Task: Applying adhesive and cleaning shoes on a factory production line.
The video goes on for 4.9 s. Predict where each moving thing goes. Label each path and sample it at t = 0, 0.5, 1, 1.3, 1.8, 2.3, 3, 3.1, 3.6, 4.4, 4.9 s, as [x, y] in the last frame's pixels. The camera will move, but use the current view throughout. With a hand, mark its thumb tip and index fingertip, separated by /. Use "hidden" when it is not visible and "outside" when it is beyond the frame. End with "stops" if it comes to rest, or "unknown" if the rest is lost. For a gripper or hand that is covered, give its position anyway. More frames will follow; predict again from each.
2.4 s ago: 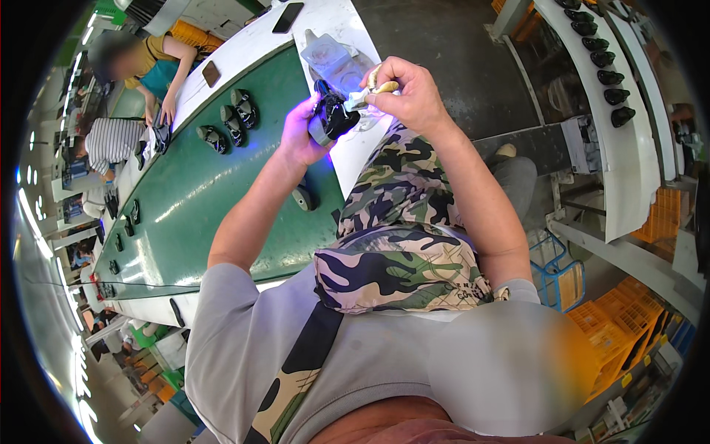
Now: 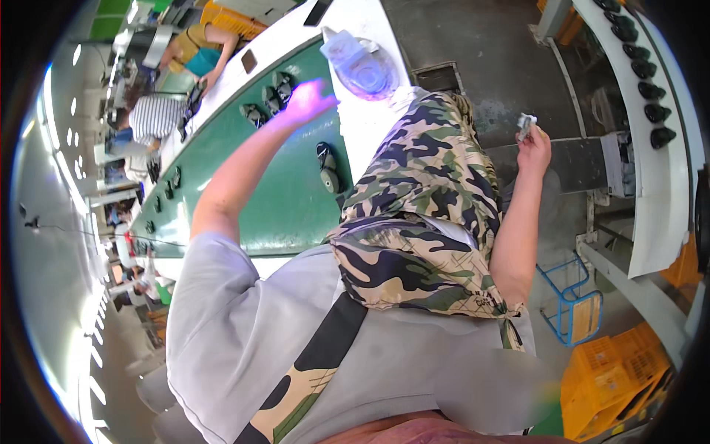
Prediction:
small brush bunched with a white cloth: [526, 124] [520, 115] [395, 76] [378, 72] [370, 78] [336, 66] [318, 53] [320, 54] [320, 71] [326, 93] [329, 95]
glossy black shoe: [328, 168] [333, 163] [309, 104] [308, 125] [313, 119] [301, 99] [297, 116] [298, 120] [282, 116] [294, 117] [310, 123]
left hand: [349, 105]/[336, 87] [340, 163]/[339, 166] [339, 120]/[329, 99] [338, 115]/[324, 95] [344, 107]/[330, 88] [326, 95]/[315, 74] [319, 137]/[318, 109] [318, 140]/[320, 115] [306, 120]/[321, 108] [306, 98]/[322, 100] [312, 109]/[333, 109]
right hand: [533, 126]/[534, 126] [524, 111]/[528, 112] [392, 74]/[401, 70] [374, 70]/[383, 66] [365, 73]/[374, 69] [333, 63]/[342, 56] [323, 52]/[327, 47] [326, 53]/[329, 49] [324, 71]/[330, 67] [324, 95]/[332, 87] [330, 99]/[337, 91]

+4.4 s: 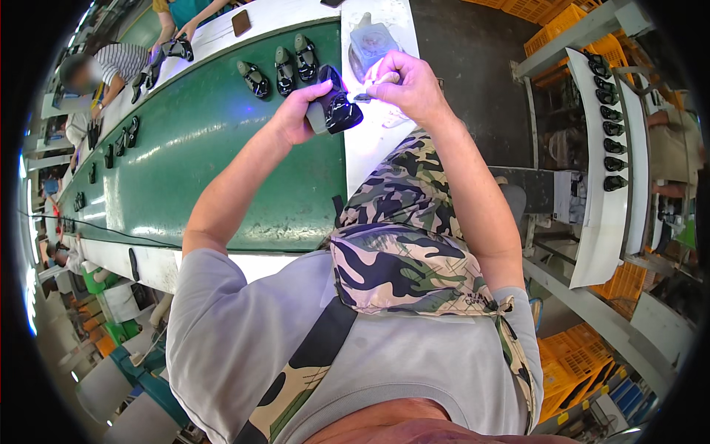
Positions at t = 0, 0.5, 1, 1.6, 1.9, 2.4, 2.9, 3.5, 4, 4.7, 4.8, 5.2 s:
small brush bunched with a white cloth: [374, 87] [378, 91] [385, 89] [493, 128] [492, 163] [492, 155] [507, 164] [507, 172] [531, 183] [535, 177] [537, 171] [448, 89]
glossy black shoe: [334, 103] [339, 115] [342, 111] [454, 53] hidden hidden hidden hidden hidden hidden hidden hidden
glossy black shoe: [284, 70] [284, 70] [284, 70] [284, 70] [284, 70] [284, 70] [284, 70] [284, 70] [284, 70] [237, 97] [246, 104] [251, 123]
glossy black shoe: [305, 58] [305, 58] [305, 58] [305, 58] [305, 58] [305, 58] [305, 58] [305, 58] [305, 58] [257, 105] [258, 123] [254, 157]
left hand: [330, 83]/[344, 90] [326, 97]/[349, 102] [328, 101]/[349, 92] [446, 32]/[466, 37] unknown
right hand: [370, 89]/[383, 83] [378, 95]/[389, 90] [385, 92]/[397, 89] [495, 128]/[500, 130] [495, 160]/[496, 165] [496, 154]/[498, 157] [509, 164]/[511, 168] [515, 172]/[513, 171] [540, 183]/[539, 181] [544, 176]/[542, 175] [544, 171]/[543, 171] [450, 88]/[455, 85]

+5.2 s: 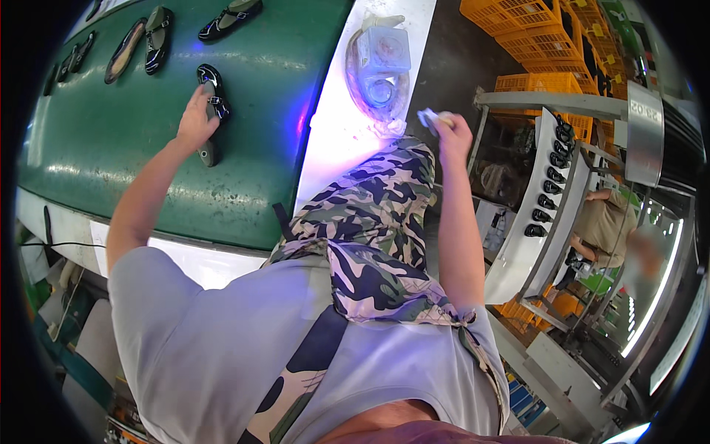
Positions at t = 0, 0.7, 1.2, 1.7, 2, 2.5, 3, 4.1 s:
small brush bunched with a white cloth: [433, 120] [384, 89] [396, 97] [403, 95] [409, 108] [428, 130] [436, 113] [403, 144]
glossy black shoe: [214, 92] [263, 131] [265, 112] [367, 151] [393, 165] [397, 154] [374, 151] [355, 130]
left hand: [218, 121]/[217, 100] [258, 154]/[251, 132] [266, 108]/[270, 103] [354, 133]/[356, 96] [370, 140]/[382, 107] [368, 131]/[391, 106] [345, 166]/[361, 125] [348, 107]/[352, 109]
right hand: [435, 119]/[441, 118] [385, 93]/[386, 91] [399, 97]/[406, 98] [407, 96]/[415, 94] [411, 110]/[420, 107] [429, 128]/[439, 124] [435, 113]/[444, 114] [401, 148]/[415, 146]

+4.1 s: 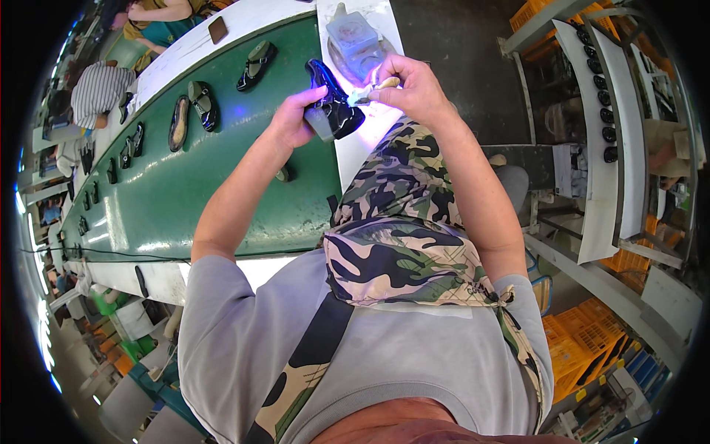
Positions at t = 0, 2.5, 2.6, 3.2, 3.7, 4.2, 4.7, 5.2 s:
small brush bunched with a white cloth: [372, 91] [503, 132] [498, 133] [422, 73] [396, 72] [391, 76] [396, 61] [408, 66]
glossy black shoe: [332, 102] [652, 133] stops
glossy black shoe: [283, 171] [283, 171] [286, 156] [296, 96] [338, 118] [350, 110] [363, 101] [365, 124]
left hand: [324, 89]/[335, 91] [297, 128]/[276, 123] [295, 157]/[276, 164] [305, 111]/[304, 93] [350, 107]/[342, 82] [355, 100]/[353, 73] [360, 131]/[357, 105] [359, 152]/[364, 131]
right hand: [374, 96]/[385, 88] [507, 127]/[509, 128] [503, 129]/[504, 131] [429, 73]/[436, 73] [393, 68]/[402, 66] [388, 72]/[397, 68] [394, 62]/[407, 58] [406, 65]/[417, 64]

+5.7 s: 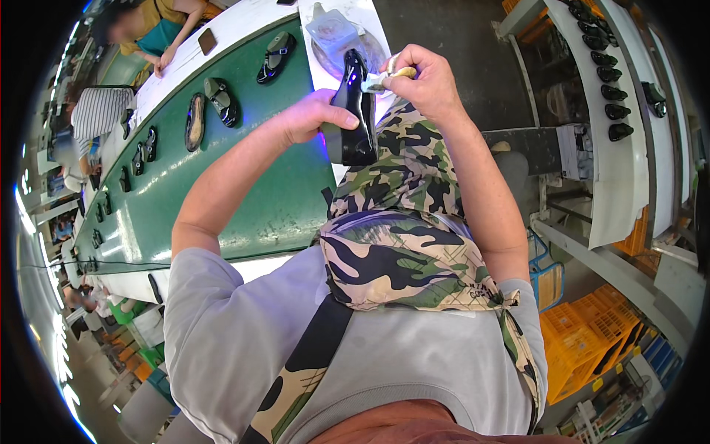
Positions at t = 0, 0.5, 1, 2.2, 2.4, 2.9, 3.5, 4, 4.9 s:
small brush bunched with a white cloth: [386, 77] [401, 91] [419, 93] [494, 122] [499, 126] [502, 130] [525, 150] [492, 100] [370, 54]
glossy black shoe: [276, 58] [276, 58] [276, 58] [276, 58] [276, 58] [276, 58] [286, 63] [289, 131] [273, 99]
glossy black shoe: [354, 111] [361, 97] [367, 97] [683, 139] [680, 163] hidden hidden hidden hidden
left hand: [354, 123]/[363, 112] [359, 90]/[367, 90] [349, 76]/[372, 81] unknown
right hand: [387, 81]/[399, 78] [404, 98]/[415, 92] [424, 101]/[436, 99] [496, 120]/[500, 125] [500, 123]/[504, 127] [508, 129]/[510, 129] [532, 151]/[535, 154] [499, 99]/[503, 100] [373, 51]/[382, 50]

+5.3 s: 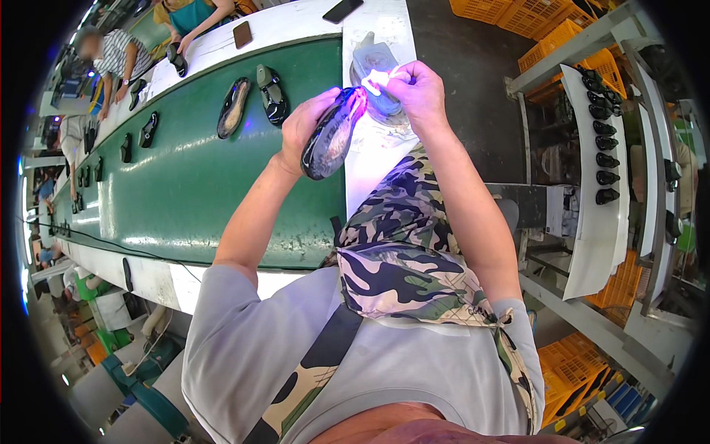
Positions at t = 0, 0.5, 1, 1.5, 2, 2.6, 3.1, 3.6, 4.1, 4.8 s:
small brush bunched with a white cloth: [382, 80] [377, 93] [376, 89] [373, 92] [374, 117] [396, 136] [418, 127] [454, 134] [507, 169] [502, 186]
glossy black shoe: [332, 133] [345, 133] [354, 120] [347, 140] [348, 133] [355, 136] [364, 131] [407, 119] [590, 115] hidden
left hand: [345, 125]/[335, 97] [349, 125]/[345, 96] [350, 138]/[349, 109] [344, 166]/[351, 142] [343, 142]/[357, 129] [346, 130]/[357, 124] [345, 125]/[363, 115] [389, 126]/[391, 98] [561, 113]/[565, 79] [688, 260]/[695, 240]
right hand: [383, 81]/[393, 79] [378, 91]/[388, 87] [380, 87]/[390, 85] [382, 91]/[391, 92] [374, 118]/[388, 114] [399, 139]/[411, 135] [417, 134]/[429, 132] [452, 132]/[459, 134] [510, 169]/[510, 173] [504, 181]/[506, 186]

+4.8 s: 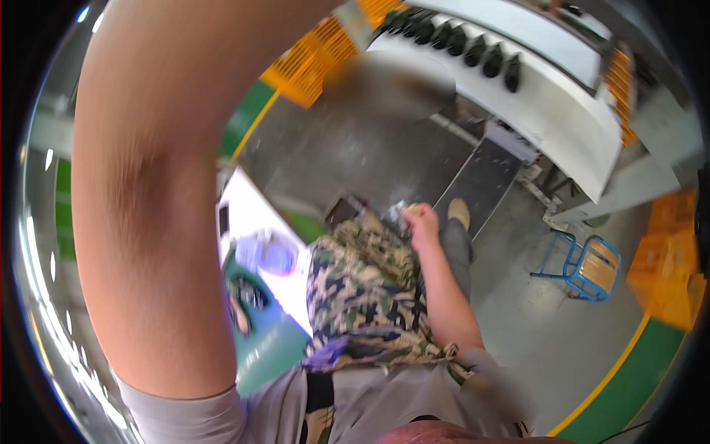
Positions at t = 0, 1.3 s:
small brush bunched with a white cloth: [401, 213] [383, 194]
glossy black shoe: [251, 292] [266, 283]
left hand: outside [259, 281]/[252, 289]
right hand: [396, 208]/[404, 208] [380, 186]/[384, 184]

